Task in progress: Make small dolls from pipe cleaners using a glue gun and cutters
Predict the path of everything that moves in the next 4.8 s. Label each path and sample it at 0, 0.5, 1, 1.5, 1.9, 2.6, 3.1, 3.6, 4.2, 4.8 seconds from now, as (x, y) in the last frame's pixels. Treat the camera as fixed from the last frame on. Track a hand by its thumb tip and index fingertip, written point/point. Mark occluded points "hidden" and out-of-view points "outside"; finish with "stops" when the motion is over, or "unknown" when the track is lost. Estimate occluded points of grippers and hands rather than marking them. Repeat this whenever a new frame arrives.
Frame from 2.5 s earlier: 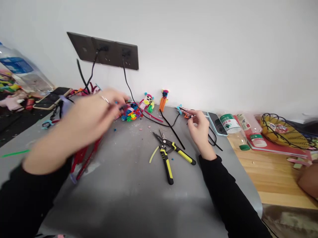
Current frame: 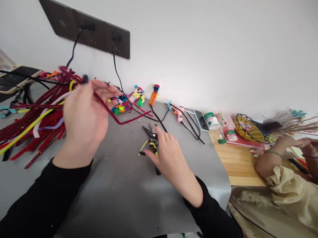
dark red glitter pipe cleaner: (112, 115) (143, 107) (131, 133) (147, 127) (148, 127) (143, 122) (144, 123) (145, 118) stops
yellow and black cutters: (154, 141) (157, 142) (170, 129) (166, 120) stops
left hand: (95, 82)/(107, 87) (127, 67)/(135, 72) (134, 98)/(139, 106) (142, 104)/(143, 113) (137, 101)/(140, 111) (144, 114)/(142, 111) (144, 112)/(137, 110) (143, 112)/(140, 111) (143, 114)/(142, 114) (143, 117)/(138, 122)
right hand: (143, 149)/(150, 128) (164, 155)/(166, 138) (175, 140)/(178, 129) (155, 106)/(150, 113) (156, 110)/(153, 117) (147, 115)/(146, 120) (148, 118)/(146, 119) (148, 120)/(146, 120) (150, 119)/(148, 121) (152, 115)/(151, 119)

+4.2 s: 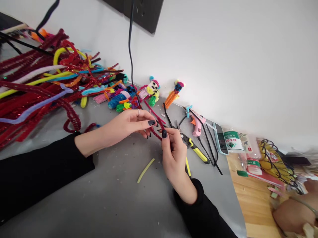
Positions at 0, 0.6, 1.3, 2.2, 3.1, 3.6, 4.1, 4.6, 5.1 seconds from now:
dark red glitter pipe cleaner: (157, 134) (160, 133) (156, 132) (153, 133) (154, 138) (154, 137) (148, 129) (152, 135) (150, 124)
left hand: (157, 127)/(154, 123) (157, 131)/(147, 134) (153, 123)/(143, 127) (152, 127)/(149, 127) (153, 124)/(148, 126) (152, 120)/(145, 122) (147, 118)/(141, 122) (148, 117)/(142, 119) (141, 104)/(135, 107)
right hand: (165, 134)/(161, 134) (169, 129)/(164, 133) (163, 131)/(158, 136) (155, 140)/(150, 142) (151, 141)/(147, 136) (154, 140)/(147, 134) (156, 138)/(147, 131) (154, 139)/(148, 130) (158, 137)/(151, 130)

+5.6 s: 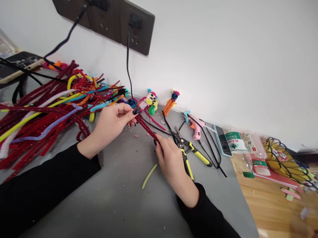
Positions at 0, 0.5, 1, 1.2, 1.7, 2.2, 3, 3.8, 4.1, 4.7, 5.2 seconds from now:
dark red glitter pipe cleaner: (147, 127) (146, 127) (149, 128) (148, 126) (148, 126) (147, 127) (147, 125) (148, 130) (151, 137) (157, 138) (151, 137)
left hand: (138, 113)/(134, 115) (138, 110)/(134, 115) (139, 110)/(134, 115) (133, 109)/(131, 113) (132, 108)/(131, 112) (132, 108)/(131, 112) (134, 108)/(131, 113) (140, 112)/(132, 117) (152, 123)/(142, 125) (151, 131)/(148, 132) (148, 130)/(143, 137)
right hand: (158, 142)/(152, 136) (158, 143)/(153, 138) (158, 142)/(154, 135) (159, 142)/(154, 135) (160, 140)/(156, 141) (160, 140)/(155, 141) (161, 139)/(158, 145) (157, 142)/(152, 139) (153, 144)/(150, 138) (159, 141)/(153, 139) (160, 142)/(152, 140)

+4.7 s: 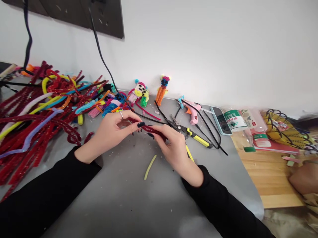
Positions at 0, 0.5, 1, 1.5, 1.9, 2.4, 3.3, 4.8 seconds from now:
dark red glitter pipe cleaner: (151, 130) (144, 130) (144, 129) (145, 131) (145, 130) (143, 130) (144, 126) (147, 119)
orange pipe cleaner doll: (162, 89) (162, 89) (162, 89) (162, 89) (162, 89) (162, 89) (162, 89) outside
left hand: (143, 124)/(141, 126) (139, 123)/(136, 131) (143, 130)/(145, 131) (144, 130)/(145, 133) (144, 129)/(146, 132) (143, 127)/(145, 130) (150, 130)/(147, 124) outside
right hand: (154, 132)/(147, 131) (155, 134)/(147, 132) (154, 133)/(147, 132) (154, 134)/(147, 133) (153, 134)/(148, 133) (154, 133)/(147, 133) (153, 133)/(148, 134) (160, 133)/(154, 133)

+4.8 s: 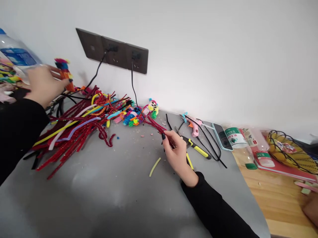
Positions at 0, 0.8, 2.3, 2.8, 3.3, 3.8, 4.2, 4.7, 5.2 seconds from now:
dark red glitter pipe cleaner: (156, 126) (153, 129) (157, 132) (157, 133) (163, 135) (159, 141) (155, 135) stops
orange pipe cleaner doll: (65, 74) (84, 86) stops
left hand: (78, 74)/(69, 75) (83, 75)/(63, 75) (154, 130)/(158, 132) (155, 131)/(158, 133) (158, 135)/(161, 136) (160, 131)/(159, 130) (157, 125)/(154, 126) stops
right hand: (165, 136)/(160, 136) (162, 138)/(157, 138) (165, 137)/(158, 135) (164, 137)/(158, 136) (165, 136)/(162, 139) (162, 135)/(158, 136) (164, 135)/(158, 131) (158, 139)/(155, 132) (156, 141)/(154, 130)

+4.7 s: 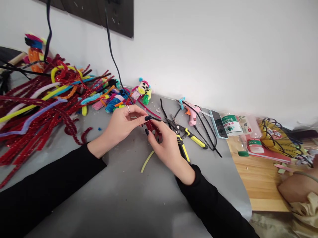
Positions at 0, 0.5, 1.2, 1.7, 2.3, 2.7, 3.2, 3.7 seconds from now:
left hand: (154, 116)/(146, 117) (152, 114)/(147, 117) (152, 114)/(145, 115) (150, 117)/(151, 117) (149, 122)/(152, 120) (146, 117)/(148, 120) stops
right hand: (151, 131)/(147, 121) (149, 132)/(146, 119) (153, 129)/(146, 122) (158, 127)/(149, 119) (153, 126)/(146, 125) (152, 128)/(142, 127) (157, 130)/(145, 123) (160, 130)/(147, 126)

